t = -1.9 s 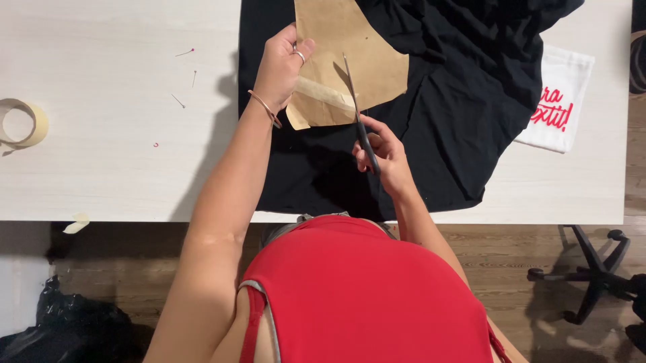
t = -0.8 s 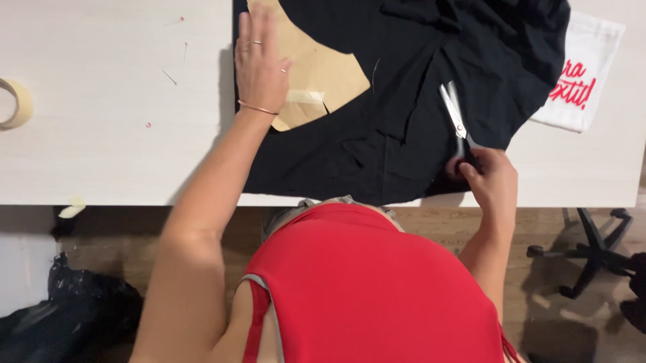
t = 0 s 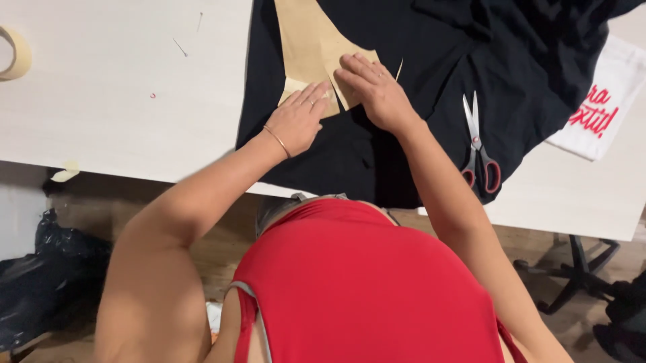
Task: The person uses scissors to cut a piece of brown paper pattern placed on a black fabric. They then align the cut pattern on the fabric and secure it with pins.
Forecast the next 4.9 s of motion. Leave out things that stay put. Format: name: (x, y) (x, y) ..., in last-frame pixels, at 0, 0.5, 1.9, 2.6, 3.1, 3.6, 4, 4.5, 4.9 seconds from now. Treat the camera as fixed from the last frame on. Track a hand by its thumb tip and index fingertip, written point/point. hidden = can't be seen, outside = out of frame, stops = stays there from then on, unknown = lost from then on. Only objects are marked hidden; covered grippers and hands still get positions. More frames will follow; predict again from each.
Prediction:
brown paper pattern piece: (318, 58) (316, 52) (321, 67) (301, 64) (325, 63) (348, 72) (412, 73) (394, 111) (398, 109)
left hand: (319, 127)/(328, 98) (338, 140)/(330, 110) (275, 119)/(266, 95) (263, 113)/(260, 85) (311, 89)/(311, 75) (366, 150)/(374, 112) (377, 134)/(408, 100) (390, 109)/(374, 123) (382, 108)/(383, 116)
right hand: (354, 88)/(339, 69) (353, 61)/(327, 50) (448, 49)/(446, 10) (300, 81)/(292, 40) (404, 106)/(399, 101) (406, 119)/(408, 107) (420, 127)/(424, 126) (422, 107)/(427, 121) (425, 106)/(426, 119)

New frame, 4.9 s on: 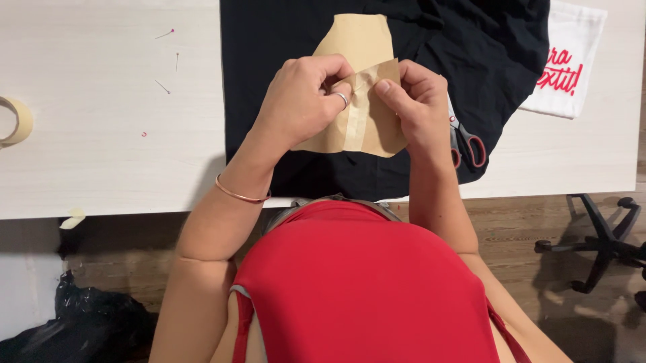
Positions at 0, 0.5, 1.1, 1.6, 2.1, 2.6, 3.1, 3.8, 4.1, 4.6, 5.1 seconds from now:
brown paper pattern piece: (355, 91) (356, 82) (339, 68) (351, 134) (348, 130) (350, 130) (352, 100) (349, 127) (339, 96) (352, 138) (357, 136)
left hand: (340, 92)/(343, 99) (345, 91)/(331, 99) (347, 90)/(343, 94) (346, 95)/(342, 103) (345, 88)/(343, 96) (343, 88)/(339, 96) (348, 75)/(348, 77) (341, 80)/(335, 88) (334, 65)/(332, 76) (355, 113)/(354, 115) (358, 120)/(351, 126)
right hand: (378, 82)/(384, 95) (370, 81)/(380, 96) (368, 78)/(365, 84) (368, 89)/(368, 92) (370, 76)/(375, 88) (379, 79)/(383, 87) (370, 82)/(372, 89) (368, 84)/(368, 86) (349, 102)/(344, 92) (386, 77)/(394, 94) (402, 77)/(405, 90)

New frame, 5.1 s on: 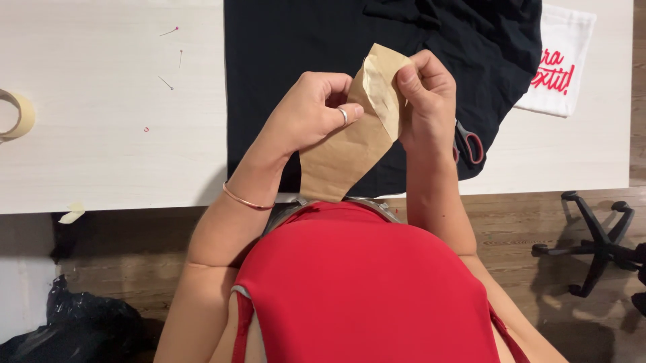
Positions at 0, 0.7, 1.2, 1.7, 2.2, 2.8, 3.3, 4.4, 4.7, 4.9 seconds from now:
brown paper pattern piece: (359, 126) (351, 123) (352, 112) (338, 107) (337, 112) (332, 79) (325, 72) (296, 97) (292, 100) (292, 105)
left hand: (360, 110)/(354, 116) (353, 127)/(332, 117) (359, 112)/(353, 122) (361, 102)/(362, 101) (349, 86)/(346, 101) (276, 108)/(295, 122) (327, 98)/(332, 81) (269, 108)/(270, 80) (257, 109)/(269, 88) (270, 114)/(260, 90)
right hand: (404, 66)/(406, 80) (359, 106)/(361, 102) (378, 109)/(371, 110) (373, 94)/(377, 102) (368, 79)/(365, 100) (378, 81)/(370, 89) (368, 110)/(366, 84) (329, 150)/(319, 127) (331, 132)/(321, 132) (343, 136)/(337, 123)

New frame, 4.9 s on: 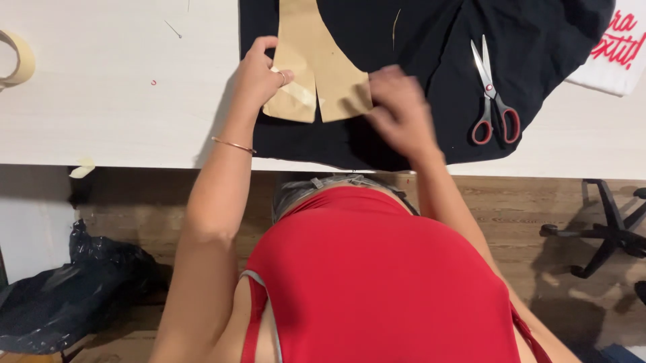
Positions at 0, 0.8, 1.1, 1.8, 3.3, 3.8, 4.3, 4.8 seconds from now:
brown paper pattern piece: (313, 66) (327, 42) (311, 14) outside outside outside outside outside
scissors with red and grey handles: (490, 92) (490, 94) (499, 92) (356, 90) (345, 63) (345, 65) (344, 64) (534, 89)
left hand: (288, 75)/(278, 46) (317, 71)/(332, 48) (296, 41)/(309, 23) outside (284, 4)/outside (287, 14)/outside (292, 34)/(298, 17) outside
right hand: (368, 107)/(362, 91) (475, 133)/(512, 100) (500, 123)/(503, 109) (372, 143)/(363, 95) (350, 120)/(354, 72) (351, 122)/(353, 76) (351, 122)/(354, 75) (503, 119)/(527, 115)

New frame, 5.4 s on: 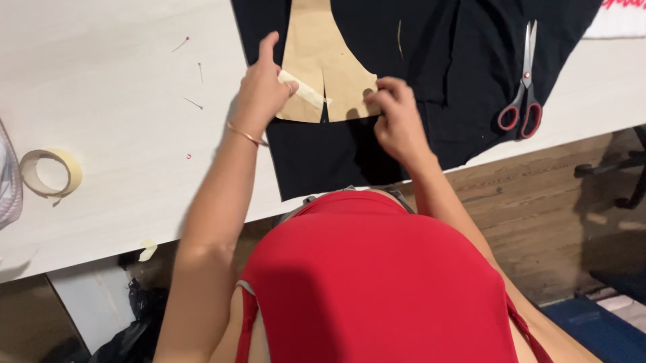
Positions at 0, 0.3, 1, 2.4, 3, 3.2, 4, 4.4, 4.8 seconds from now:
brown paper pattern piece: (321, 67) (317, 68) (318, 64) (306, 26) (307, 16) (327, 7) (330, 20) (324, 19) (341, 19)
scissors with red and grey handles: (527, 81) (527, 81) (527, 81) (526, 81) (541, 75) (458, 121) (387, 108) (384, 129) (391, 107)
left hand: (294, 86)/(274, 34) (277, 96)/(274, 55) (278, 87)/(279, 74) (287, 23)/outside outside outside outside outside outside
right hand: (390, 120)/(368, 102) (370, 98)/(358, 104) (386, 97)/(373, 97) (507, 111)/(518, 94) (533, 116)/(550, 81) (478, 170)/(455, 116) (401, 151)/(391, 102) (410, 165)/(382, 116) (413, 151)/(391, 98)

